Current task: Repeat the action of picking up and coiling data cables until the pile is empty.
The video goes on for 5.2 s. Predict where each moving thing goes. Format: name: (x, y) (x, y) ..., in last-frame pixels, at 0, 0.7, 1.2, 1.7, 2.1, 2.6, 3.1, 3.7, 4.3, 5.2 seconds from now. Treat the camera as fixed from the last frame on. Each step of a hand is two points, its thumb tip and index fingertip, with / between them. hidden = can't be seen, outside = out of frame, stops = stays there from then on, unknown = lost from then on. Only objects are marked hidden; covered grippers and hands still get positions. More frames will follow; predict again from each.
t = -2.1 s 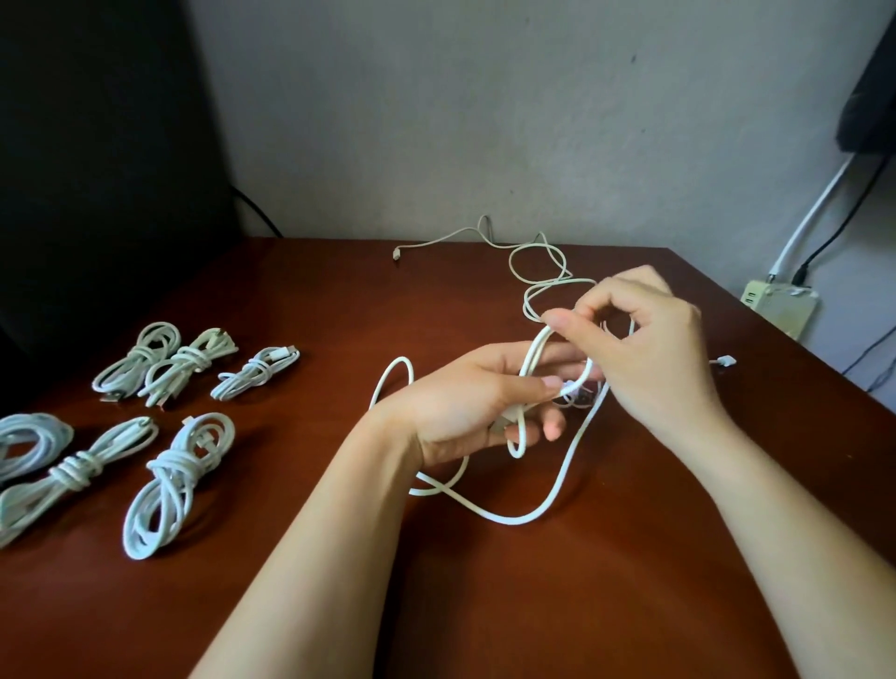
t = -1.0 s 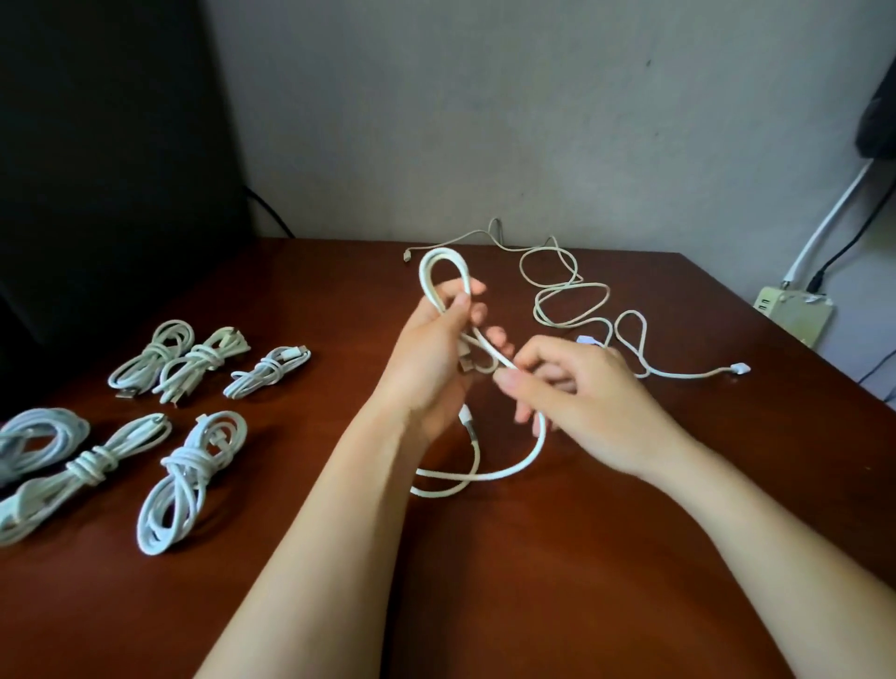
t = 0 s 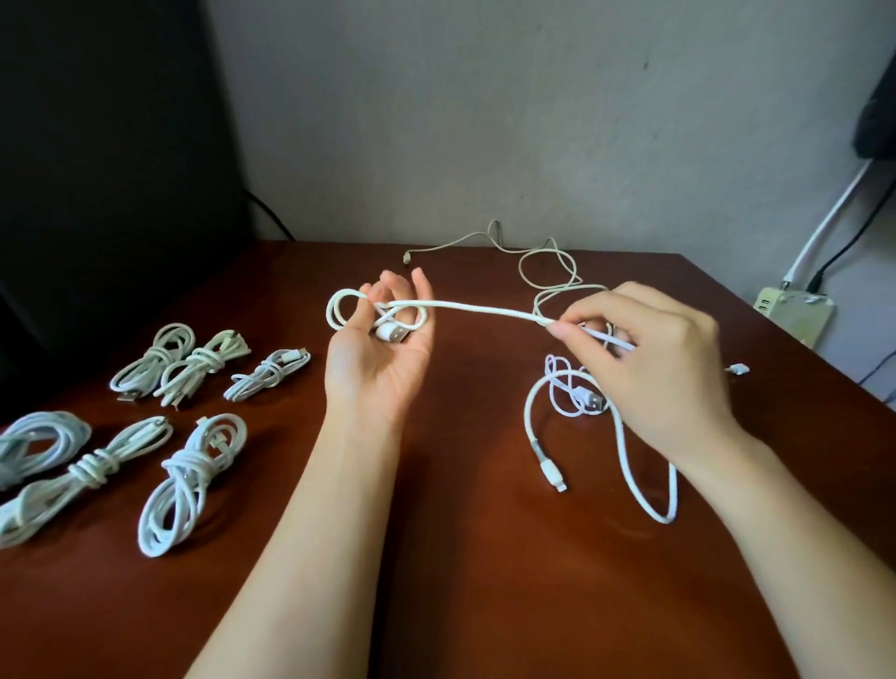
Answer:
thick white USB cable: (413, 311) (396, 322) (462, 328) (530, 372) (539, 390) (552, 362) (489, 330) (504, 336) (460, 338) (351, 325)
left hand: (377, 283)/(377, 267) (360, 303)/(359, 281) (467, 315)/(472, 321) (550, 331)/(541, 371) (566, 327)/(572, 387) (548, 324)/(587, 356) (476, 292)/(528, 309) (518, 309)/(554, 330) (476, 303)/(490, 311) (315, 300)/(325, 294)
right hand: (556, 314)/(566, 324) (532, 344)/(544, 354) (484, 400)/(497, 405) (554, 318)/(557, 337) (564, 315)/(573, 331) (574, 300)/(588, 311) (571, 306)/(571, 305) (536, 352)/(546, 363) (501, 407)/(487, 345) (536, 366)/(540, 382)

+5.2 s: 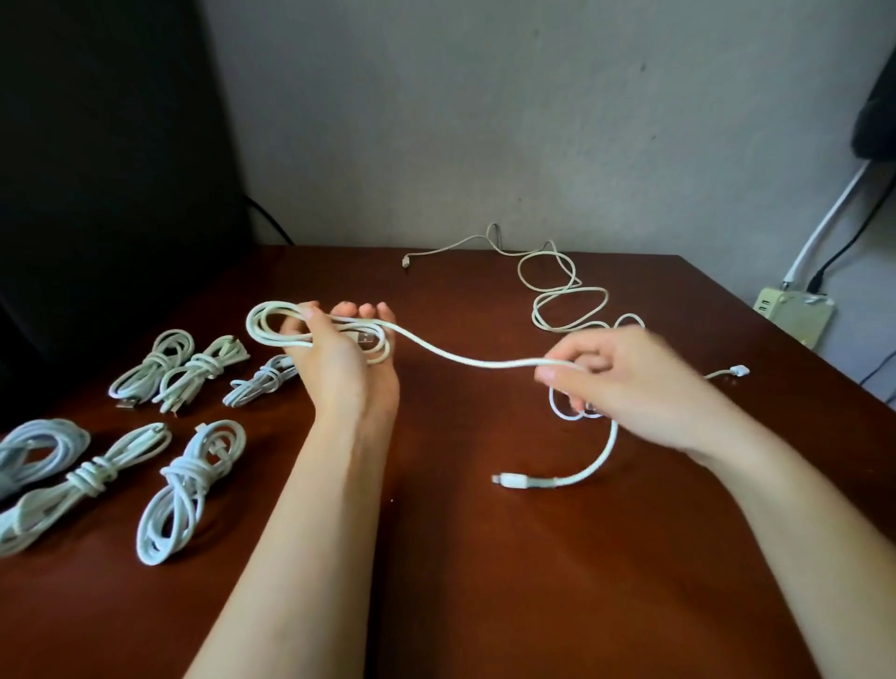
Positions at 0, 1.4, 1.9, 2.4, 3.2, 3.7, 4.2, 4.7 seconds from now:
thick white USB cable: (350, 330) (528, 382) (535, 400) (542, 383) (557, 379) (457, 315) (472, 325) (560, 399)
left hand: (314, 305)/(324, 299) (562, 373)/(567, 387) unknown
right hand: (536, 370)/(540, 386) (572, 310)/(564, 322) (554, 329)/(554, 343) (574, 302)/(577, 317) (550, 348)/(554, 357) (542, 340)/(541, 354) (502, 393)/(512, 409) (553, 330)/(552, 332)

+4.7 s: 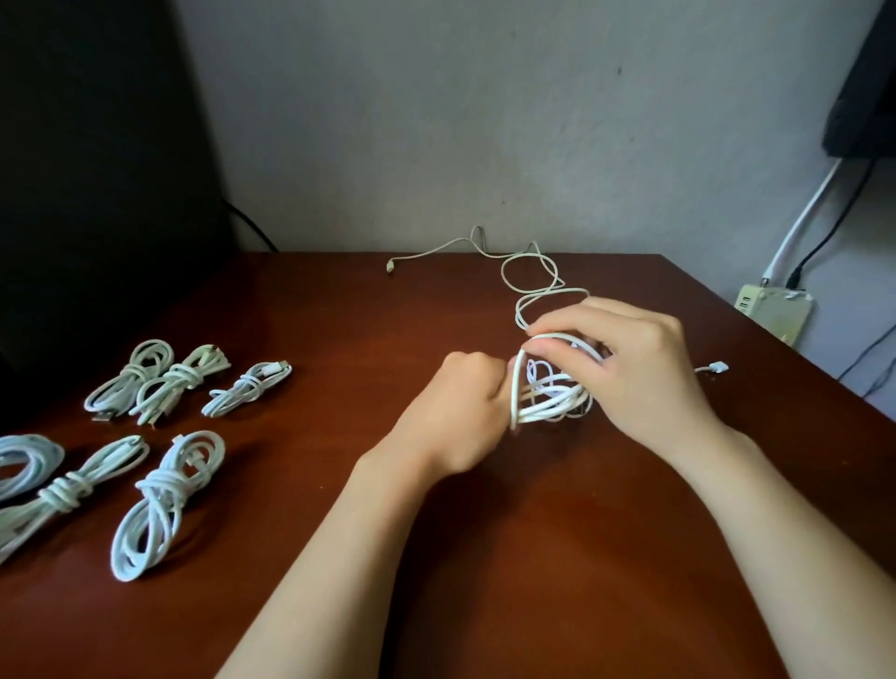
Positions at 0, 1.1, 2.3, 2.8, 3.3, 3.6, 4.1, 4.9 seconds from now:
thick white USB cable: (539, 400) (451, 340) (534, 406) (495, 340) (458, 332) (474, 341) (511, 331) (520, 330)
left hand: (519, 363)/(510, 422) (393, 291)/(439, 344) (509, 304)/(522, 408) (485, 323)/(500, 337) (456, 289)/(486, 325) (484, 307)/(501, 335) (509, 336)/(507, 357) (509, 344)/(523, 346)
right hand: (529, 332)/(530, 335) (476, 407)/(461, 401) (517, 360)/(532, 350) (524, 350)/(516, 344) (525, 348)/(510, 341) (526, 335)/(524, 331) (515, 343)/(516, 334) (520, 338)/(525, 340)

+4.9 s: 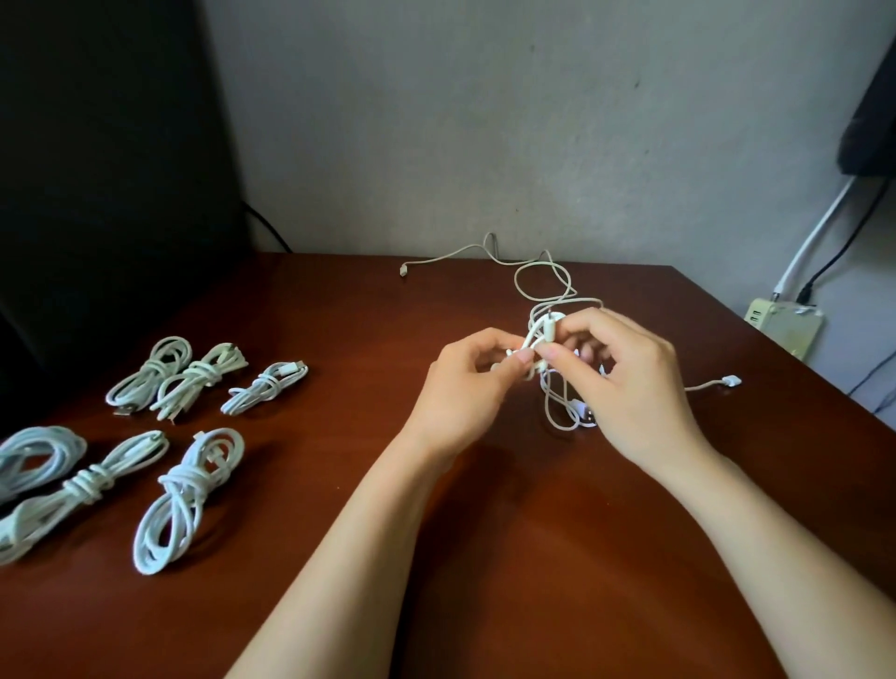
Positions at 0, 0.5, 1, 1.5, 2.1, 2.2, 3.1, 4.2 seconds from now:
thick white USB cable: (539, 339) (519, 321) (535, 325) (553, 339) (556, 339) (558, 339) (551, 341) (543, 356)
left hand: (527, 352)/(541, 354) (508, 331)/(516, 332) (521, 332)/(527, 331) (540, 343)/(543, 342) (542, 344)/(560, 344) (545, 344)/(560, 342) (566, 354)/(565, 317) (566, 379)/(547, 338)
right hand: (539, 347)/(544, 349) (533, 336)/(536, 334) (536, 343)/(544, 344) (541, 372)/(553, 376) (549, 328)/(572, 344) (548, 326)/(580, 339) (548, 336)/(555, 308) (543, 341)/(536, 295)

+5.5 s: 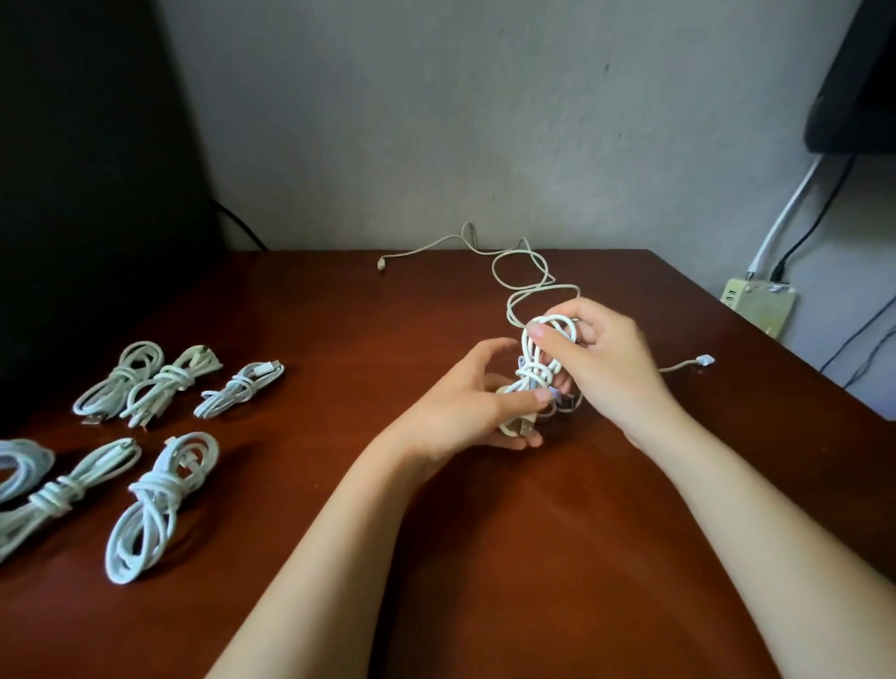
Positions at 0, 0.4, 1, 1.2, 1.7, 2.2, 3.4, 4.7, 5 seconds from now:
thick white USB cable: (536, 371) (541, 366) (394, 378) (357, 374) (335, 361) (291, 393) stops
thin lavender-white USB cable: (563, 399) (563, 399) (563, 399) (563, 399) (563, 399) (563, 399) (509, 346) (512, 360) (503, 323)
left hand: (553, 394)/(530, 343) (538, 398)/(526, 360) (365, 423)/(353, 410) (315, 404)/(283, 375) (299, 368)/(271, 344) (425, 320)/(409, 313) (453, 329)/(470, 330) (488, 323)/(500, 326) (500, 324)/(513, 339)
right hand: (530, 325)/(535, 328) (551, 324)/(560, 332) (373, 376)/(373, 350) (333, 369)/(336, 350) (321, 345)/(330, 328) (449, 335)/(428, 330) (497, 358)/(505, 322) (521, 349)/(516, 313) (509, 360)/(496, 337)

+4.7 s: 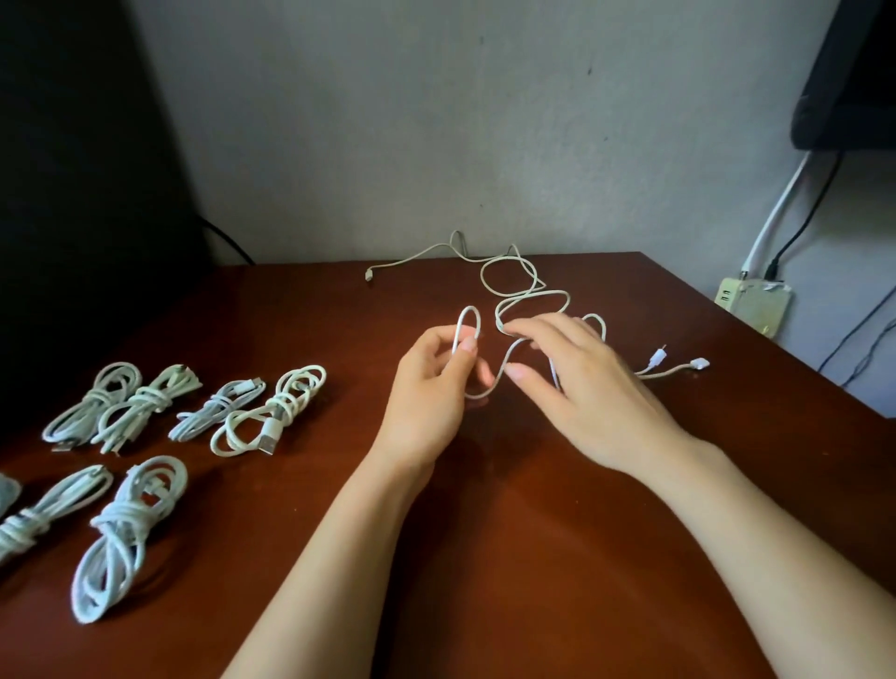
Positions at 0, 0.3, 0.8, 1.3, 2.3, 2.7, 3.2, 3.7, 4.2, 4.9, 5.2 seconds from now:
thin lavender-white USB cable: (497, 371) (487, 334) (485, 397) (488, 341) (434, 403) (437, 369) (450, 423) (491, 385) (512, 368) (481, 332) (504, 339)
left hand: (472, 334)/(484, 336) (484, 334)/(498, 350) (471, 336)/(469, 360) (416, 325)/(453, 345) (346, 326)/(353, 315) (335, 333)/(339, 324) (374, 327)/(381, 311) (500, 356)/(530, 398) (533, 381)/(542, 388) (454, 328)/(497, 338) (473, 327)/(518, 354)
right hand: (507, 360)/(502, 322) (494, 372)/(483, 347) (500, 374)/(537, 399) (551, 322)/(576, 362) (471, 437)/(470, 435) (482, 368)/(480, 375) (463, 403)/(489, 433) (514, 335)/(521, 389) (533, 323)/(533, 364) (502, 348)/(486, 357) (497, 356)/(493, 361)

